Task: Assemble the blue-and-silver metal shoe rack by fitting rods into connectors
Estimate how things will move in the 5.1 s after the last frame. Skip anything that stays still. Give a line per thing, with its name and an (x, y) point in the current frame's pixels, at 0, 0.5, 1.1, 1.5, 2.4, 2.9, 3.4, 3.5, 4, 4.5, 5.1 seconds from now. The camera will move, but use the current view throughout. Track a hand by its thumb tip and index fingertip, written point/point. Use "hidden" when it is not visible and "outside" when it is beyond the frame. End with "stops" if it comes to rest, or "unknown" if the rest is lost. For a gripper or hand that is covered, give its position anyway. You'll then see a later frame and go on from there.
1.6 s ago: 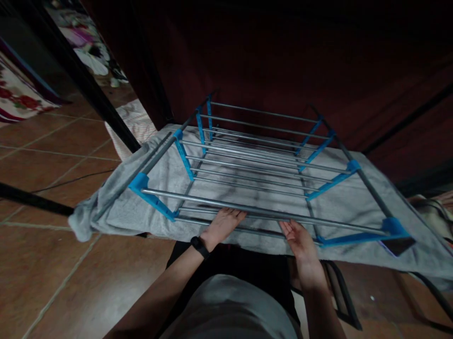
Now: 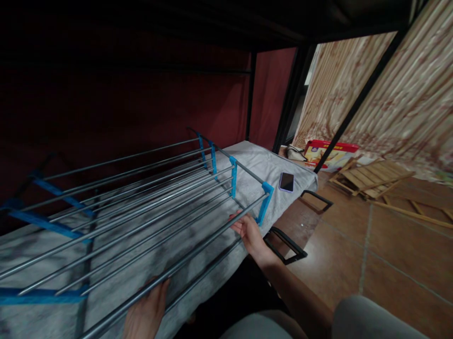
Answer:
silver metal rod: (195, 258) (202, 251) (214, 251) (227, 255) (206, 296) outside (168, 332) (163, 316) (184, 254) (204, 287) (202, 292)
right hand: (238, 217)/(239, 215) (242, 217)/(242, 218) (256, 218)/(255, 222) (234, 249)/(232, 247) (224, 279)/(223, 272) (195, 321)/(196, 311) (182, 324)/(183, 315) (183, 321)/(187, 309) (215, 291)/(211, 297) (226, 270)/(224, 265) (239, 252)/(242, 254)

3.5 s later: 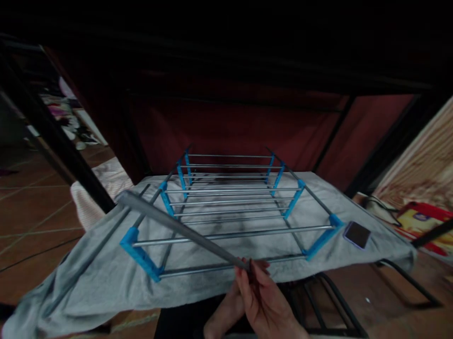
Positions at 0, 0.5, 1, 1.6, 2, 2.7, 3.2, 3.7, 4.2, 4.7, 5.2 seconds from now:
silver metal rod: (230, 258) (248, 231) (256, 262) (244, 272) (242, 271) (247, 268) (247, 258) (234, 251) (231, 245) (226, 238) (230, 236)
left hand: (254, 277)/(262, 265) (232, 265)/(232, 256) (219, 277)/(223, 265) (213, 281)/(216, 276) (214, 281)/(212, 277) (227, 273)/(225, 273) (227, 261)/(232, 258) (214, 255)/(221, 251) (210, 251)/(219, 244) (217, 243)/(219, 241) (216, 242)/(218, 239)
right hand: (251, 264)/(250, 262) (280, 258)/(273, 263) (282, 258)/(277, 256) (283, 264)/(284, 268) (289, 265)/(289, 263) (286, 260)/(286, 260) (290, 259)/(289, 257) (274, 251)/(273, 247) (274, 237)/(276, 234) (280, 230)/(282, 230) (281, 226)/(282, 228)

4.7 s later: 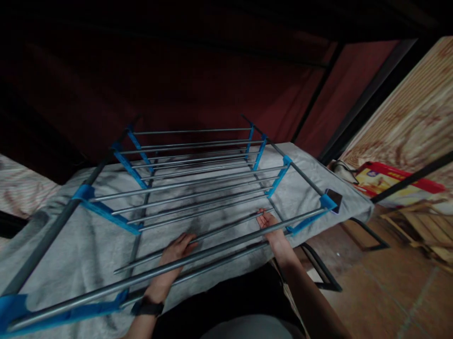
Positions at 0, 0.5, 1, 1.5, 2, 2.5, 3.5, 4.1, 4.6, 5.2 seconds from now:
silver metal rod: (205, 235) (209, 232) (207, 233) (212, 241) (223, 245) (224, 256) (226, 265) (227, 262) stops
left hand: (194, 245)/(197, 240) (193, 242)/(195, 238) (192, 244)/(193, 237) (184, 254)/(190, 243) (190, 258)/(201, 249) (215, 264)/(220, 253) unknown

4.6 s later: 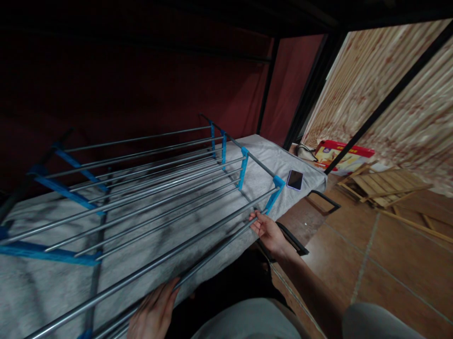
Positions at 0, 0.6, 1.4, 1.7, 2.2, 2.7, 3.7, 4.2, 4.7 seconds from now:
silver metal rod: (202, 263) (202, 259) (198, 261) (198, 261) (195, 263) (195, 270) (197, 267) (183, 280) (180, 285)
left hand: (172, 302)/(180, 284) (173, 296)/(179, 278) (174, 293)/(178, 275) (174, 290)/(178, 273) (175, 287)/(181, 272) (175, 293)/(183, 277) outside outside outside
right hand: (256, 214)/(257, 214) (256, 212)/(258, 213) (268, 215)/(273, 209) (264, 212)/(266, 207) (265, 212)/(266, 206) unknown

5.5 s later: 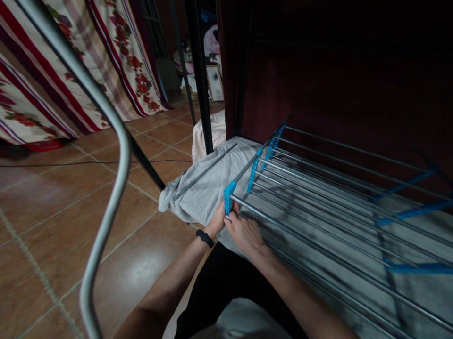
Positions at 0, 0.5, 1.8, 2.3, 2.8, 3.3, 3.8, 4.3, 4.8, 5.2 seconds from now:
silver metal rod: (290, 264) (291, 264) (294, 264) (295, 264) (297, 267) (297, 267) (297, 266) (297, 266) (305, 258) (301, 264)
left hand: (235, 201)/(232, 211) (232, 198)/(234, 211) (226, 195)/(233, 203) stops
right hand: (227, 220)/(229, 221) (229, 221)/(230, 221) (231, 221)/(232, 221) (230, 222)/(230, 221) (230, 221)/(228, 222) (230, 221)/(229, 222) (231, 222)/(230, 222) (230, 220)/(230, 222) (268, 260)/(258, 250) outside

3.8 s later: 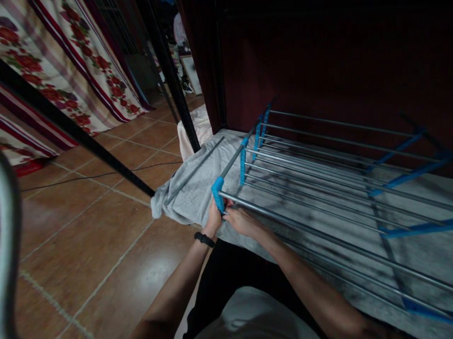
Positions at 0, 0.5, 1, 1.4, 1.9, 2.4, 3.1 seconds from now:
silver metal rod: (294, 250) (294, 250) (301, 242) (298, 247) (303, 240) (300, 241) (301, 243)
right hand: (224, 218)/(224, 218) (224, 217)/(225, 218) (264, 250)/(254, 241) (406, 322)/(407, 309) (406, 303)/(408, 294) (407, 302)/(404, 297) (410, 302)/(406, 300)

